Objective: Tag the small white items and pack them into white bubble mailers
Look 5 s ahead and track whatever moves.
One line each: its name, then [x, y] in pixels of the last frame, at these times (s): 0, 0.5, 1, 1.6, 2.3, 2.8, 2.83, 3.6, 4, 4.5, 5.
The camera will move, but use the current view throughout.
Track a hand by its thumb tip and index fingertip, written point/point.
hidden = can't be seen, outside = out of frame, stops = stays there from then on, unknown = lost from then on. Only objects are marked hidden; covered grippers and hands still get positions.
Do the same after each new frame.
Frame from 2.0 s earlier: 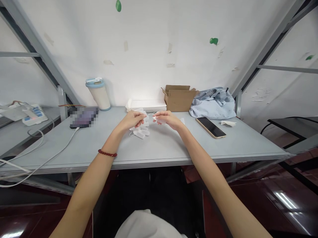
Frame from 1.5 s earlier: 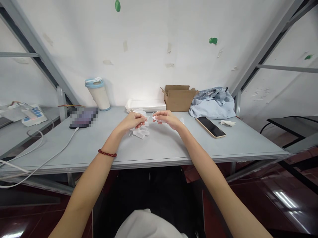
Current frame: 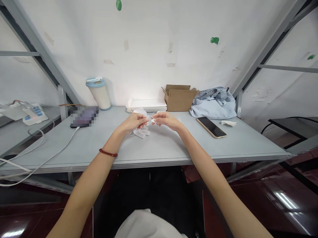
small white tag with thin tip: [154, 121] [152, 121] [152, 121] [152, 121] [161, 112] stops
small translucent white item: [181, 121] [181, 121] [181, 121] [181, 121] [179, 124] [179, 125] [179, 125] [164, 115] [159, 116] stops
left hand: [150, 120]/[147, 124] [151, 121]/[147, 125] [151, 122]/[148, 125] [150, 122]/[147, 125] [138, 112]/[135, 115] [135, 119]/[132, 122] [134, 119]/[131, 122] [141, 112]/[141, 116] [146, 114]/[144, 117] [146, 116]/[145, 117] [146, 117]/[145, 118]
right hand: [154, 121]/[152, 120] [152, 121]/[151, 119] [152, 122]/[150, 119] [152, 121]/[151, 119] [163, 113]/[162, 114] [178, 122]/[176, 120] [178, 123]/[176, 122] [162, 110]/[165, 112] [158, 111]/[161, 114] [157, 111]/[161, 114] [158, 108]/[161, 113]

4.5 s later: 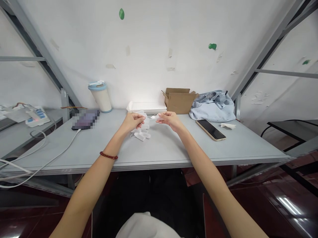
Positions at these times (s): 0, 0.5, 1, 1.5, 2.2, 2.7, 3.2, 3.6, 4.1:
small translucent white item: [158, 120] [158, 119] [157, 119] [154, 119] [153, 118] [151, 120] stops
right hand: [157, 113]/[161, 117] [158, 111]/[162, 115] [156, 112]/[160, 116] [155, 114]/[158, 118] [155, 114]/[157, 118] [152, 116]/[155, 119] [151, 118]/[155, 120] [150, 118]/[154, 121] [152, 115]/[155, 120]

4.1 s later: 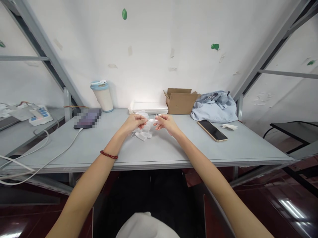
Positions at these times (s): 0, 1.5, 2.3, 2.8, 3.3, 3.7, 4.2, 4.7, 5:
small white tag with thin tip: hidden [160, 115] [155, 115] [157, 114] [155, 115] [154, 116] stops
small translucent white item: [152, 121] hidden [117, 125] stops
small translucent white item: hidden [132, 117] [147, 120] stops
left hand: [150, 121]/[147, 123] [133, 114]/[134, 113] [148, 118]/[147, 120] [149, 121]/[146, 122] stops
right hand: [153, 115]/[156, 120] [162, 118]/[161, 114] [157, 110]/[161, 118] [159, 108]/[162, 116] [157, 108]/[162, 117] [155, 109]/[159, 118] [155, 110]/[159, 118] stops

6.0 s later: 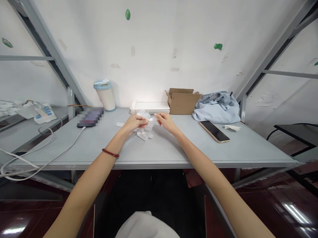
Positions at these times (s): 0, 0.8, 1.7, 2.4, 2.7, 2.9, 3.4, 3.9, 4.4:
white bubble mailer: [151, 105] [151, 105] [151, 105] [151, 105] [151, 105] [151, 105] [149, 107] [158, 107] [168, 118]
small translucent white item: [149, 122] [148, 121] [131, 112] [137, 117] hidden hidden hidden hidden hidden
left hand: [150, 122]/[148, 123] [150, 121]/[147, 123] [124, 112]/[124, 113] [136, 118]/[134, 120] [135, 117]/[134, 119] [133, 116]/[134, 118] [133, 115]/[133, 117] [139, 108]/[139, 109] [153, 122]/[153, 124]
right hand: [155, 114]/[158, 121] [154, 111]/[159, 120] [155, 111]/[156, 120] [158, 118]/[158, 121] [162, 116]/[161, 112] [164, 114]/[161, 111] [165, 107]/[161, 107] [174, 112]/[169, 112] [159, 126]/[163, 107]

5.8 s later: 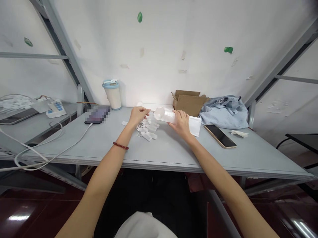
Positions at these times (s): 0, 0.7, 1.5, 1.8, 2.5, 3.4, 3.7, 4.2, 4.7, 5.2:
small translucent white item: [125, 123] [125, 123] [125, 123] [125, 123] [125, 123] [130, 115] [142, 107] [154, 116] hidden hidden
left hand: [150, 110]/[149, 114] [134, 124]/[137, 121] [141, 115]/[138, 115] [151, 110]/[151, 113] [158, 116]/[155, 116] [132, 119]/[131, 116] [146, 108]/[141, 107] [156, 117]/[154, 117] [150, 118]/[151, 118] [141, 122]/[139, 123]
right hand: [168, 120]/[172, 111] [170, 121]/[172, 114] [170, 122]/[171, 114] [167, 122]/[169, 114] [166, 122]/[169, 114] [168, 121]/[171, 114] [166, 122]/[169, 115] [164, 123]/[166, 115] [167, 122]/[168, 115] [168, 121]/[170, 115]

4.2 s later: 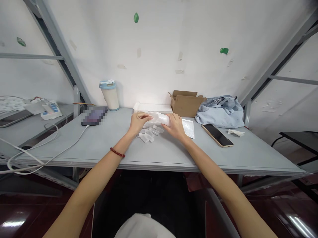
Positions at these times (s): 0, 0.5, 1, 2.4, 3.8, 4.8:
white bubble mailer: [172, 123] [175, 122] [176, 123] [173, 124] [173, 121] [181, 121]
left hand: [154, 117]/[151, 118] [147, 118]/[149, 118] [139, 123]/[137, 123] [153, 122]/[156, 121] [156, 112]/[157, 113] [167, 119]/[165, 117]
right hand: [162, 123]/[164, 116] [164, 122]/[166, 115] [166, 121]/[168, 115] [161, 125]/[162, 118] [166, 123]/[160, 115] [174, 122]/[176, 116]

